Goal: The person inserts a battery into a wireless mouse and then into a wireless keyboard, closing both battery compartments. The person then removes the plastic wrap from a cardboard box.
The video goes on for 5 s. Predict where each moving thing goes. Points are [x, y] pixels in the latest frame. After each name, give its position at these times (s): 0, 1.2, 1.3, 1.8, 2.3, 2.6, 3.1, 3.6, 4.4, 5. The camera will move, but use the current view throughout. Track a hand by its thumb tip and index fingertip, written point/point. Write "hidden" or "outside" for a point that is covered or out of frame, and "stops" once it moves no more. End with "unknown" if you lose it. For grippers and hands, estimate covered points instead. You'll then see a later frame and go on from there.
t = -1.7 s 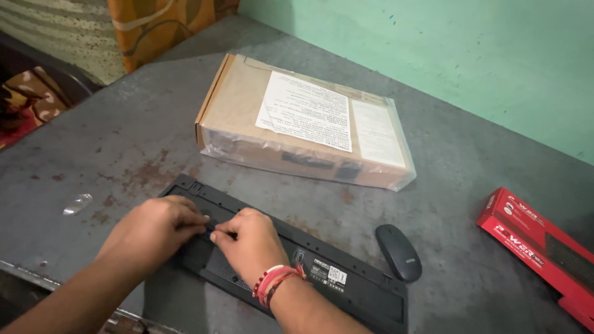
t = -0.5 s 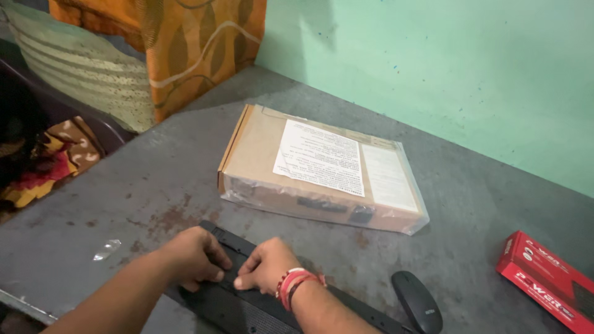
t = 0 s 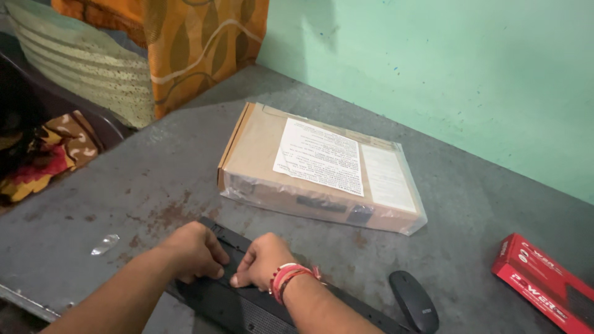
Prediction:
black wireless keyboard: [283, 302] [273, 299] [273, 299] [298, 307] [299, 307] [304, 306] [282, 308] [288, 310] [289, 308] [289, 302]
left hand: [219, 275]/[224, 262] [329, 285]/[328, 268] [360, 304]/[357, 275] [373, 315]/[376, 273] [370, 315]/[373, 273] [373, 315]/[373, 274] [232, 250]/[221, 223] [198, 263]/[187, 227] [200, 262]/[193, 222] [198, 258]/[181, 219]
right hand: [233, 282]/[242, 275] [338, 288]/[336, 277] [369, 303]/[371, 289] [393, 328]/[400, 323] [395, 314]/[402, 319] [398, 295]/[401, 294] [332, 264]/[335, 267] [217, 246]/[237, 244] [215, 225]/[228, 232] [211, 277]/[246, 215]

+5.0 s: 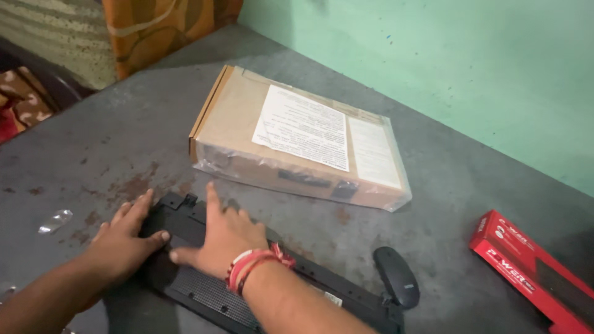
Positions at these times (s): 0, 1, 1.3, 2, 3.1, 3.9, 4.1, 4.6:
black wireless keyboard: [265, 276] [266, 185] [270, 183] [233, 237] [213, 244] [342, 252] hidden hidden
black wireless mouse: [396, 276] [396, 276] [396, 276] [406, 280] [407, 284] [404, 282] [421, 278] [467, 272]
left hand: [167, 232]/[147, 190] [289, 165]/[238, 93] [323, 197]/[378, 138] [277, 283]/[325, 267] [254, 305]/[298, 283] [361, 290]/[376, 262] [379, 279]/[391, 263] [443, 275]/[453, 261]
right hand: [179, 252]/[220, 186] [271, 156]/[263, 149] [281, 184]/[268, 168] [405, 247]/[399, 249] [304, 252]/[303, 252] [394, 318]/[403, 282] [409, 303]/[420, 283] [452, 291]/[467, 271]

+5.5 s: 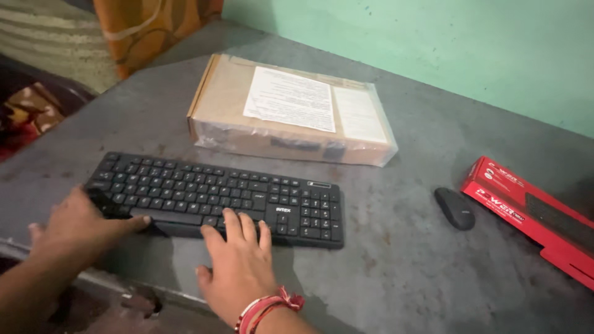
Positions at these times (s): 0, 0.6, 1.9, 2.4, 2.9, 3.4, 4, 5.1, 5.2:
black wireless keyboard: [215, 198] [211, 192] [170, 199] stops
black wireless mouse: [454, 208] [454, 208] [454, 208] [454, 208] [437, 198] [351, 205] [298, 230] hidden hidden
left hand: [145, 222]/[90, 199] [145, 210]/[92, 186] [232, 214]/[215, 184] [420, 240]/[420, 211] [420, 225]/[416, 196] [336, 188]/[337, 177] [266, 225]/[270, 183] [282, 158]/[278, 130] [286, 161]/[286, 133]
right hand: [202, 271]/[209, 230] [259, 250]/[315, 207] [254, 261]/[278, 208] [450, 256]/[472, 228] [425, 209]/[439, 184] [337, 210]/[365, 188] [273, 244]/[307, 214] [325, 166]/[332, 142] [323, 167]/[326, 140]

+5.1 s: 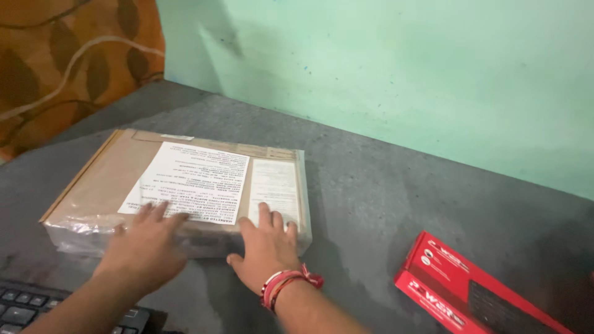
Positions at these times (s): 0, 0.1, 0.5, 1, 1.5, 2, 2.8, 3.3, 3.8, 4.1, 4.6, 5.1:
brown cardboard laptop box: [181, 193] [181, 193] [181, 193] [190, 185] [194, 180] [203, 209] [218, 207] [230, 205] [230, 208] [221, 206] [221, 191] [221, 191]
clear plastic wrap with white label: [190, 182] [190, 182] [190, 182] [196, 180] [199, 173] [206, 201] [222, 192] [232, 187] [216, 170] [221, 161] [235, 169] [244, 151]
left hand: [182, 250]/[184, 212] [189, 251]/[194, 215] [205, 214]/[195, 193] [214, 169]/[214, 152] [216, 150]/[214, 143] [238, 214]/[238, 190] [194, 207]/[158, 184] [154, 215]/[178, 223] [163, 219]/[192, 219] [169, 195]/[188, 205] [194, 157]/[207, 178] [251, 196]/[241, 198]
right hand: [230, 259]/[243, 225] [230, 258]/[238, 223] [219, 233]/[228, 218] [216, 178]/[220, 161] [221, 154]/[234, 151] [252, 178]/[274, 180] [203, 241]/[204, 207] [198, 230]/[203, 214] [221, 162]/[230, 177] [228, 144]/[237, 158] [231, 175]/[244, 182] [280, 178]/[290, 187]

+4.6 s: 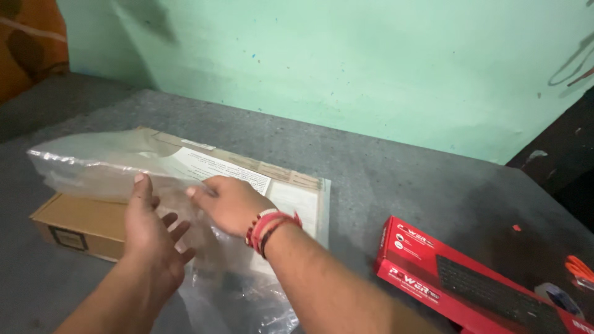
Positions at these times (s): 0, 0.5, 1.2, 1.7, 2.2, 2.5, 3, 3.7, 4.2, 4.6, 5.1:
brown cardboard laptop box: [181, 213] [181, 213] [181, 213] [206, 193] [216, 196] [217, 198] [206, 183] [212, 194] [225, 173] [217, 172] [222, 210]
clear plastic wrap with white label: [195, 186] [198, 164] [198, 147] [239, 134] [226, 148] [233, 156] [246, 157] [253, 146] [288, 123] [281, 122] [278, 136]
left hand: [138, 176]/[156, 196] [216, 212]/[204, 214] [213, 152]/[238, 156] [256, 129]/[254, 151] [250, 171]/[227, 184] [261, 180]/[235, 183] [258, 191]/[242, 182] [274, 163]/[268, 189] [292, 224]/[286, 195] [280, 226]/[273, 175] [295, 221]/[265, 175]
right hand: [189, 191]/[203, 195] [243, 184]/[255, 191] [295, 176]/[284, 152] [293, 200]/[307, 187] [284, 181]/[301, 175] [285, 182]/[302, 175] [272, 214]/[297, 221] [322, 181]/[327, 183] [345, 145]/[340, 141] [331, 105]/[328, 106] [352, 65]/[341, 59]

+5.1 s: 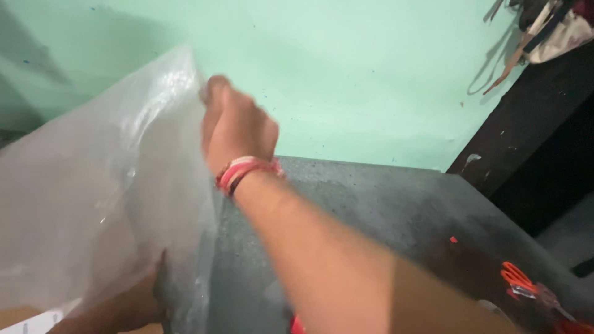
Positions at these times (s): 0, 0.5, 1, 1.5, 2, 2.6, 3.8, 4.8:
brown cardboard laptop box: [46, 302] [48, 265] stops
clear plastic wrap with white label: [116, 195] outside [63, 175] outside [139, 200] [162, 278] [472, 218] [492, 300]
left hand: [191, 281]/[157, 228] [197, 193]/[148, 151] [153, 193]/[137, 144] [62, 126]/[136, 181] [84, 179]/[178, 174] [133, 250]/[185, 255] [379, 186]/[388, 206] [345, 231]/[330, 233]
right hand: [208, 102]/[197, 96] outside [242, 37]/[217, 25] [143, 63]/[113, 45] outside [172, 321]/[197, 310] [405, 227]/[406, 193] [321, 284]/[322, 261]

